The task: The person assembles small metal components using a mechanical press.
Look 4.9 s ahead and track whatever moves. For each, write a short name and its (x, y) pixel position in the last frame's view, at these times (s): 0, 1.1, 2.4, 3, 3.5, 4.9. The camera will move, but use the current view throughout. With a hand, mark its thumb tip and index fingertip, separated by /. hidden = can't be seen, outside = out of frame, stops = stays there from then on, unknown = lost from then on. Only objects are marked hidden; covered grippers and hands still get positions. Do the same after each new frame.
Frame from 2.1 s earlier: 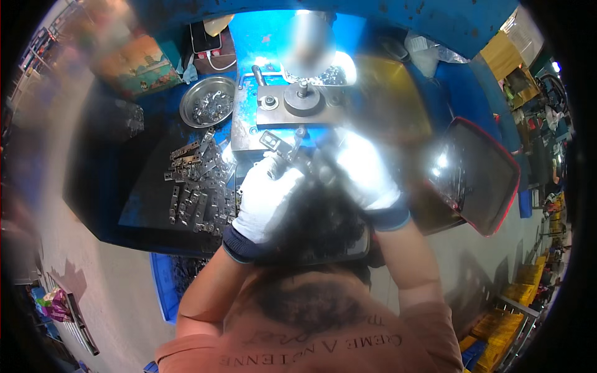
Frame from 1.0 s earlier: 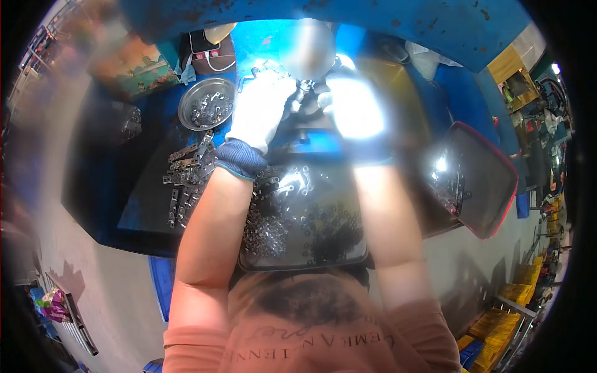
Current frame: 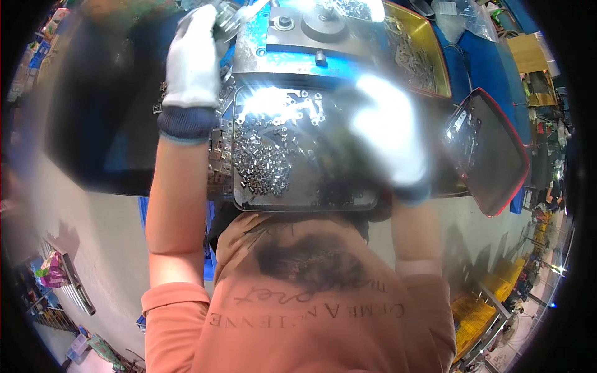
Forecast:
metal hinge linkage assembly: (229, 21) (269, 102) (247, 114) (270, 141) (259, 143) (241, 138)
left hand: (215, 13)/(219, 8) (297, 119)/(291, 101) (258, 132)/(263, 115) (280, 155)/(290, 146) (270, 159)/(273, 151) (250, 157)/(256, 146)
right hand: (353, 118)/(347, 98) (313, 139)/(310, 125) (312, 123)/(309, 107) (328, 158)/(316, 144) (322, 158)/(322, 148) (327, 181)/(325, 177)

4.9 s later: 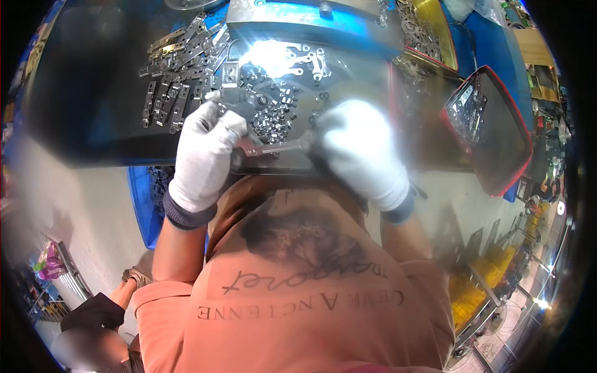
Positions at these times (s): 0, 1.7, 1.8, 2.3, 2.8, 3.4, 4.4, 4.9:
metal hinge linkage assembly: (232, 93) (256, 77) (257, 75) (255, 84) (297, 86) (309, 77) (299, 81) outside
short flat metal link: hidden hidden hidden hidden hidden hidden (310, 92) outside
left hand: (243, 113)/(250, 103) (270, 95)/(273, 75) (271, 93)/(275, 77) (266, 93)/(269, 80) (308, 95)/(308, 95) (323, 94)/(327, 93) (325, 111)/(327, 97) outside
right hand: (329, 144)/(327, 139) (302, 128)/(304, 114) (300, 128)/(303, 114) (400, 115)/(405, 101) (412, 140)/(414, 128) (361, 158)/(368, 148) (337, 129)/(333, 82) outside

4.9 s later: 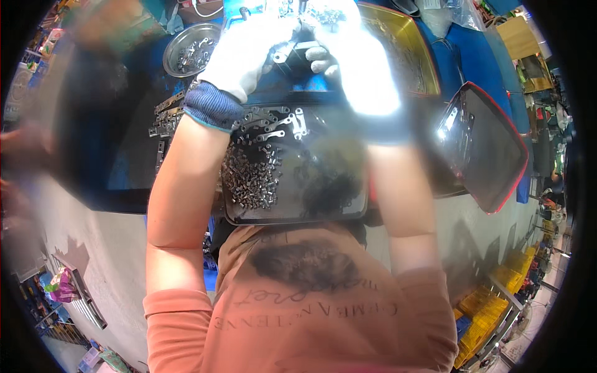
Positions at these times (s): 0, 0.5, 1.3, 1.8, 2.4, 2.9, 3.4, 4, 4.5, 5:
metal hinge linkage assembly: (287, 28) (290, 28) (291, 19) (290, 24) (222, 113) (252, 115) (251, 116) (253, 124) (247, 123) (263, 111)
left hand: (278, 37)/(284, 32) (282, 33)/(287, 33) (280, 18)/(286, 18) (279, 21)/(287, 21) (247, 127)/(251, 110) (277, 135)/(280, 116) (251, 126)/(259, 112) (268, 132)/(282, 129) (279, 156)/(290, 144) (281, 122)/(290, 108)
right hand: (327, 36)/(318, 40) (329, 34)/(318, 42) (335, 21)/(325, 14) (342, 25)/(330, 15) (322, 135)/(318, 129) (313, 137)/(303, 136) (295, 138)/(281, 123) (307, 149)/(306, 133) (314, 154)/(312, 133) (370, 76)/(370, 69)

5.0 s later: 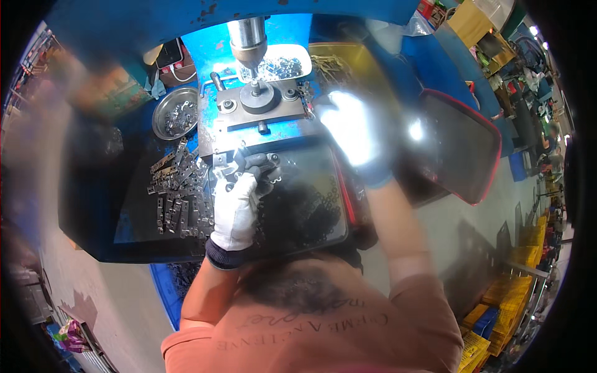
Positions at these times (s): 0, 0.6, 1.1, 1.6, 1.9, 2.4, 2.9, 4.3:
metal hinge linkage assembly: (239, 165) (237, 155) (226, 126) (231, 82) (230, 82) (206, 99) (199, 183) (236, 179)
left hand: (255, 172)/(261, 158) (260, 161)/(266, 148) (247, 141)/(239, 116) (239, 89)/(229, 78) (243, 91)/(236, 81) (221, 109)/(219, 95) (206, 199)/(215, 191) (249, 187)/(256, 173)
right hand: (324, 115)/(324, 108) (304, 167)/(303, 152) (281, 136)/(278, 130) (264, 78)/(260, 84) (265, 77)/(264, 84) (278, 121)/(271, 117) (244, 188)/(234, 175) (288, 176)/(276, 184)

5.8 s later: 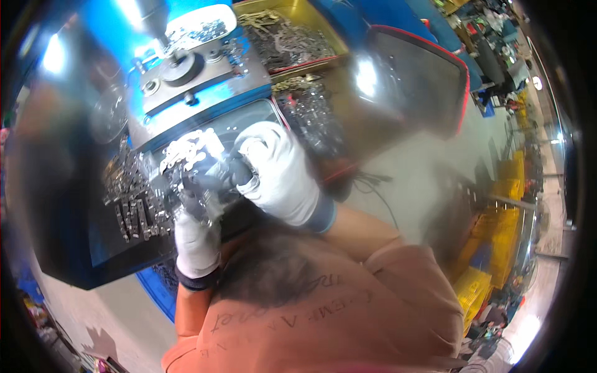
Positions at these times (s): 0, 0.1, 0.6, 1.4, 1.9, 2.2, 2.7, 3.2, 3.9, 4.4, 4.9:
metal hinge linkage assembly: (180, 194) (174, 181) (198, 161) (171, 169) (132, 114) (138, 105) (139, 104) (136, 102) hidden hidden hidden
long metal channel bracket: hidden hidden hidden (237, 159) (189, 92) (185, 84) (183, 78) (179, 77) hidden hidden hidden
left hand: (208, 201)/(213, 190) (203, 196)/(213, 190) (205, 172)/(225, 187) (196, 165)/(215, 168) (153, 101)/(142, 84) (163, 90)/(133, 84) (129, 99)/(148, 76) (127, 99)/(149, 77) (134, 238)/(123, 230) (120, 215)/(118, 205) (119, 221)/(116, 203)
right hand: (240, 170)/(240, 150) (246, 175)/(247, 152) (384, 100)/(384, 92) (241, 157)/(243, 159) (190, 89)/(194, 94) (182, 75)/(185, 80) (182, 76)/(180, 74) (179, 67)/(174, 78) (223, 176)/(219, 169) (245, 164)/(233, 155) (234, 169)/(223, 163)

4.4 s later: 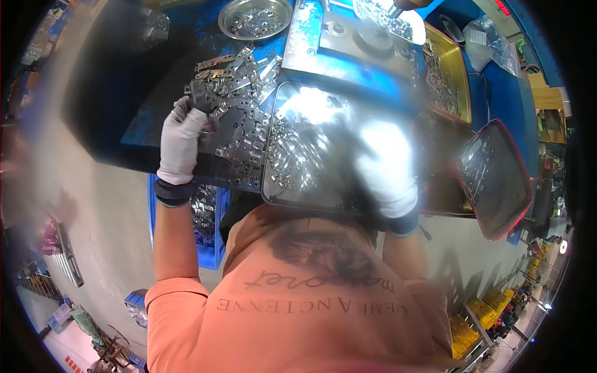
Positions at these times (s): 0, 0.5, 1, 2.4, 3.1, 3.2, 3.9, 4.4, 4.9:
slotted metal hinge plate: (199, 96) (218, 106) (314, 136) (349, 148) (325, 135) (308, 129) (336, 107) (356, 114) (395, 41)
copper-tinted metal link arm: hidden hidden hidden hidden hidden hidden (346, 119) (360, 133) hidden
left hand: (208, 109)/(210, 98) (224, 114)/(231, 95) (329, 161)/(334, 139) (346, 163)/(350, 145) (319, 159)/(322, 147) (302, 145)/(303, 133) (328, 128)/(328, 117) (346, 135)/(347, 117) (384, 59)/(383, 57)
right hand: (362, 151)/(359, 138) (352, 148)/(351, 138) (339, 155)/(334, 144) (359, 158)/(365, 150) (354, 149)/(355, 133) (354, 129)/(346, 110) (346, 135)/(350, 120) (366, 154)/(364, 135) (407, 51)/(403, 53)

